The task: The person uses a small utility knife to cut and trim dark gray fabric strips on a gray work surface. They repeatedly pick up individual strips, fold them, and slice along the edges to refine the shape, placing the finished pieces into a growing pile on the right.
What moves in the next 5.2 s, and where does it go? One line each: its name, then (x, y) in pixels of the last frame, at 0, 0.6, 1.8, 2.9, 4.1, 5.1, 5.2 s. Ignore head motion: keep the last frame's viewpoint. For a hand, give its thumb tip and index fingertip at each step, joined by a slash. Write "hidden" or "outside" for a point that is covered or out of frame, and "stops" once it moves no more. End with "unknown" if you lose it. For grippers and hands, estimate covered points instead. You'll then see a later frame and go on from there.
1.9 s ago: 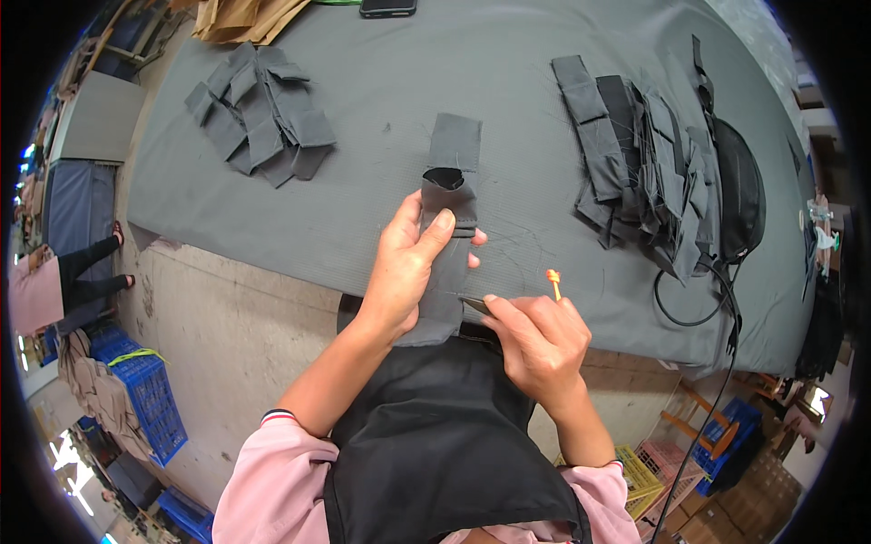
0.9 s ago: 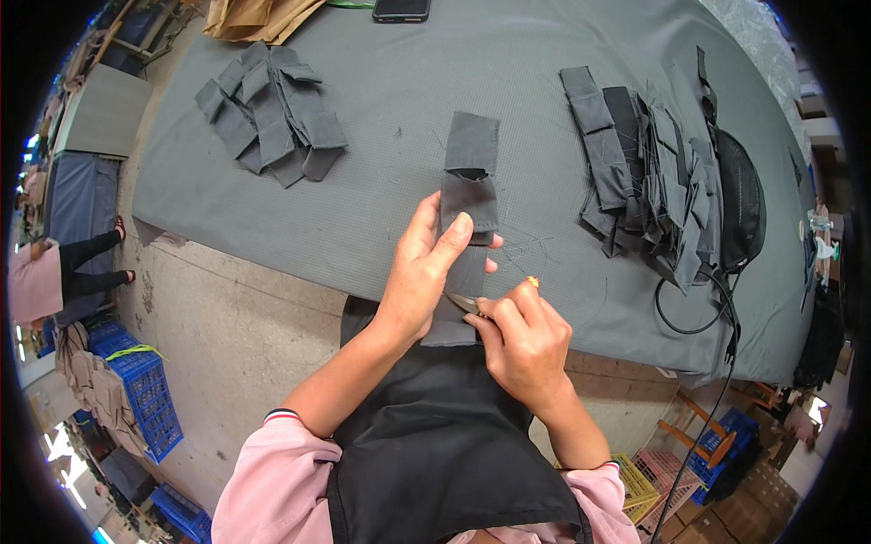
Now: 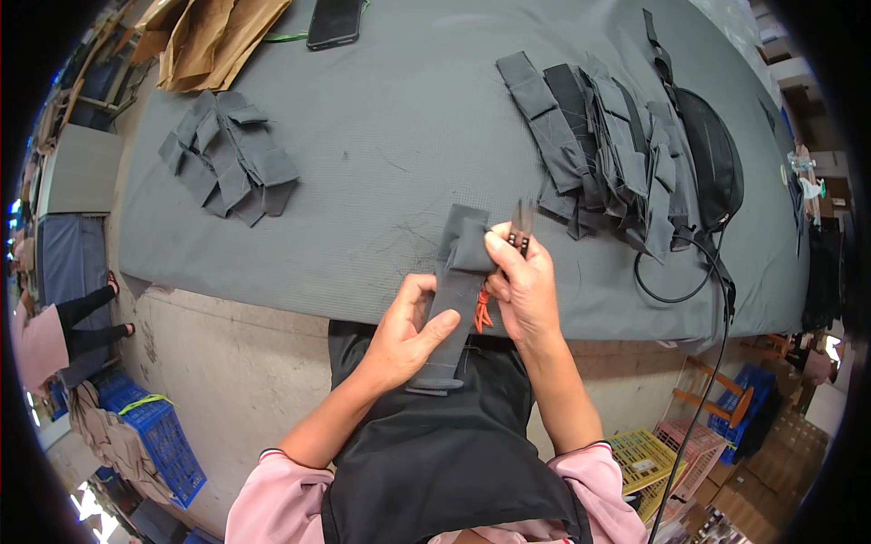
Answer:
small black thread snips: (520, 234) (499, 306) (486, 313) (503, 348) (494, 279) (520, 276) (509, 301)
gray looped fabric strip: (456, 296) (427, 309) (429, 311) (423, 295) (457, 259) (460, 267) (458, 270)
left hand: (458, 317)/(443, 287) (431, 286)/(428, 285) (432, 296)/(432, 293) (433, 268)/(421, 263) (460, 270)/(451, 272) (461, 286)/(455, 279) (458, 280)/(456, 280)
right hand: (491, 237)/(491, 242) (488, 314)/(498, 287) (477, 315)/(482, 294) (477, 358)/(486, 327) (488, 285)/(497, 262) (505, 285)/(512, 264) (500, 309)/(507, 285)

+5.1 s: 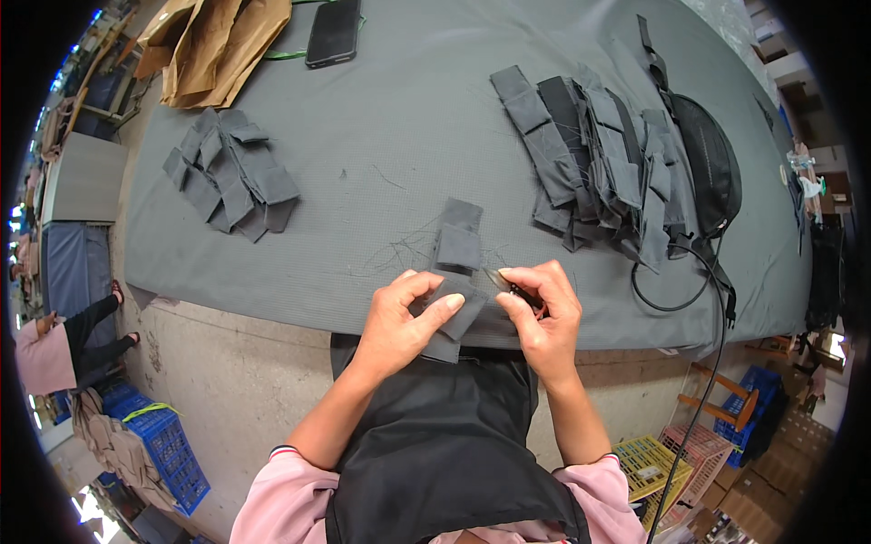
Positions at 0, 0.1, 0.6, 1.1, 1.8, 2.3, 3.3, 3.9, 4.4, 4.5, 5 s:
small black thread snips: (514, 290) (504, 314) (506, 308) (505, 300) (494, 298) (497, 300) (521, 279) (506, 322) stops
gray looped fabric strip: (456, 282) (454, 284) (461, 291) (465, 291) stops
left hand: (457, 300)/(452, 293) (454, 294)/(452, 294) (455, 298)/(427, 312) (466, 310)/(442, 316) (469, 314)/(457, 311) (471, 310)/(457, 310) (472, 277)/(474, 285) (472, 269)/(476, 268) stops
right hand: (500, 299)/(506, 278) (495, 322)/(501, 299) (476, 302)/(486, 294) (506, 311)/(509, 281) (505, 304)/(498, 282) (508, 310)/(505, 286) (501, 284)/(520, 261) (510, 333)/(516, 313) (495, 340)/(502, 313) (500, 338)/(510, 313) (515, 338)/(521, 317)

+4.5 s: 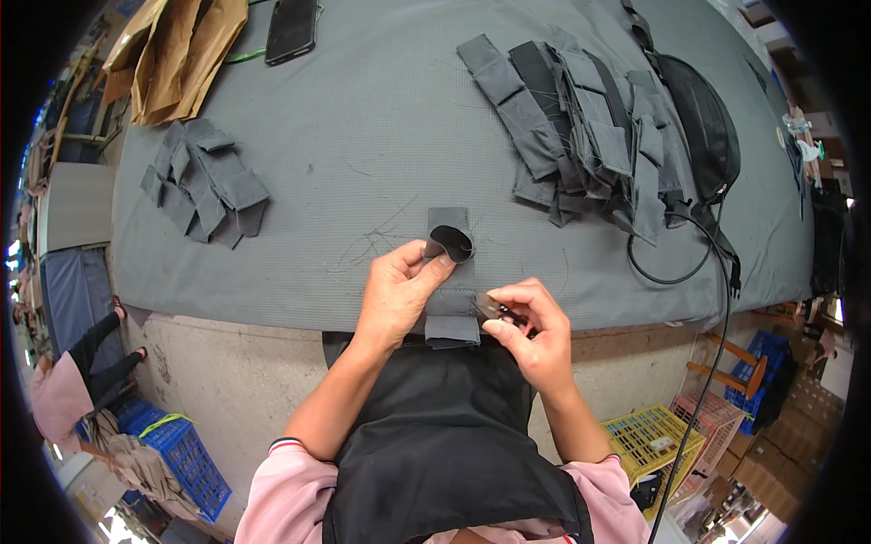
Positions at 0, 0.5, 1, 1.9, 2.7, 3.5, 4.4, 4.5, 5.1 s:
small black thread snips: (499, 311) (492, 312) (494, 320) (494, 312) (499, 318) (497, 315) (477, 317) (501, 321) (630, 159)
gray looped fabric strip: (452, 279) (450, 276) (448, 284) (455, 282) (455, 288) (459, 289) (461, 288) (459, 288) (224, 200)
left hand: (450, 252)/(457, 250) (451, 253)/(454, 253) (452, 257)/(457, 256) (454, 260)/(454, 267) (452, 259)/(419, 295) (458, 262)/(420, 295) (457, 262)/(429, 296) (442, 255)/(429, 290) (161, 219)/(203, 214)
right hand: (485, 325)/(494, 298) (502, 324)/(505, 302) (479, 332)/(485, 304) (495, 323)/(500, 300) (495, 328)/(505, 308) (496, 318)/(506, 308) (482, 324)/(490, 310) (490, 326)/(502, 308) (607, 147)/(625, 128)

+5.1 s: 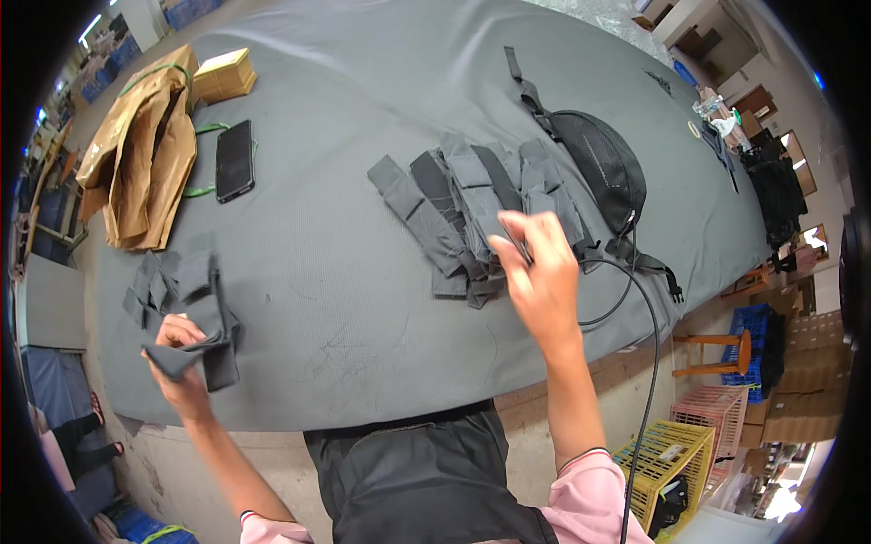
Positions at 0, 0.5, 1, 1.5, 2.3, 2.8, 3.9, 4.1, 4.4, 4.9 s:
small black thread snips: (517, 242) (492, 272) (434, 338) (425, 326) (446, 356) (404, 370) (402, 392) (406, 391) (402, 398) (430, 404)
gray looped fabric strip: (207, 326) (222, 282) stops
gray looped fabric strip: (479, 204) (441, 208) (376, 323) (390, 328) (382, 389) (382, 397) (373, 411) (375, 411) (376, 413) (394, 370)
left hand: (162, 343)/(193, 339) (352, 313)/(342, 282) (407, 345)/(364, 297) (403, 362)/(371, 309) (355, 337)/(379, 356) (364, 339)/(382, 362) (371, 346)/(393, 376) (375, 347)/(392, 378) (380, 350)/(396, 382) (389, 358)/(387, 348)
right hand: (495, 239)/(508, 217) (448, 281)/(481, 222) (406, 344)/(403, 336) (395, 342)/(406, 320) (418, 368)/(433, 331) (413, 380)/(401, 355) (418, 399)/(403, 381) (425, 396)/(410, 378) (423, 394)/(414, 388) (420, 402)/(412, 383)

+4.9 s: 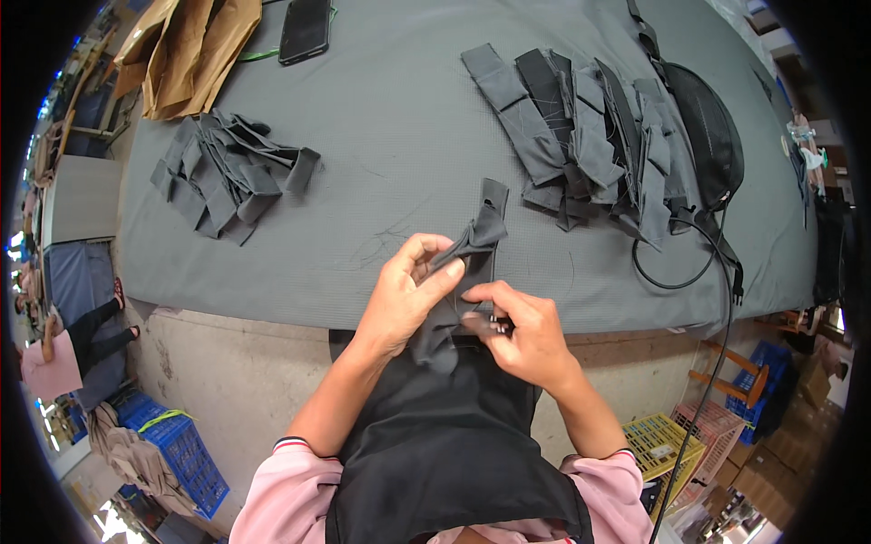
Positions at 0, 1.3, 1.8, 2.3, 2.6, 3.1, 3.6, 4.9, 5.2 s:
small black thread snips: (490, 325) (492, 301) (466, 306) (449, 327) (446, 325) (444, 328) (463, 317) (477, 291) (472, 286)
gray looped fabric strip: (460, 276) (439, 246) (418, 229) (418, 236) (418, 236) (417, 237) (422, 236) (417, 235) (422, 243)
left hand: (457, 261)/(453, 248) (452, 287)/(434, 242) (405, 232)/(440, 219) (383, 227)/(442, 220) unknown
right hand: (478, 320)/(476, 296) (492, 309)/(497, 285) (452, 316)/(460, 294) (452, 338)/(456, 314) (455, 334)/(459, 316) (450, 337)/(451, 314) (463, 322)/(467, 303) (482, 299)/(488, 279) (479, 296)/(484, 277)

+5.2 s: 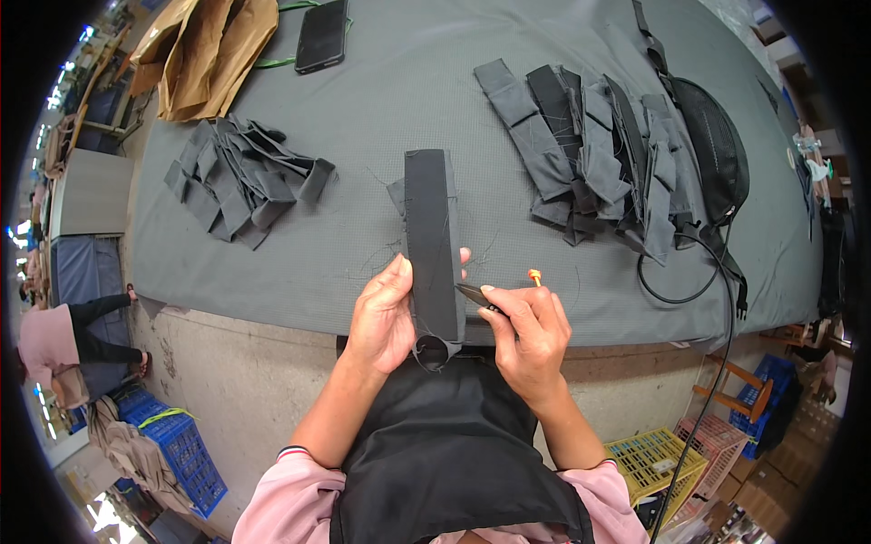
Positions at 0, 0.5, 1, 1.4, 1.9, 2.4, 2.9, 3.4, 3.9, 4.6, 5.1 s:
small black thread snips: (480, 298) (482, 307) (439, 323) (437, 323) (486, 325) (508, 294) (499, 288) (504, 299) (472, 293) (479, 297) (531, 267)
gray looped fabric strip: (433, 254) (434, 272) (448, 279) (452, 280) (459, 287) (446, 298) (449, 310) (448, 310) (452, 319) (456, 321) (468, 332)
left hand: (405, 257)/(440, 245) (416, 268)/(453, 257) (440, 295)/(477, 285) (444, 301)/(485, 293) (439, 274)/(460, 265) (438, 270)/(456, 264) (443, 281)/(459, 282) (443, 282)/(457, 282) (459, 299)/(470, 286) (465, 303)/(474, 286) (451, 289)/(487, 268)
right hand: (488, 307)/(493, 290) (477, 318)/(484, 296) (448, 328)/(449, 310) (445, 331)/(445, 312) (450, 323)/(476, 293) (500, 302)/(510, 275) (498, 297)/(504, 278) (499, 304)/(504, 287) (476, 300)/(482, 285) (485, 301)/(491, 288) (502, 274)/(499, 266)

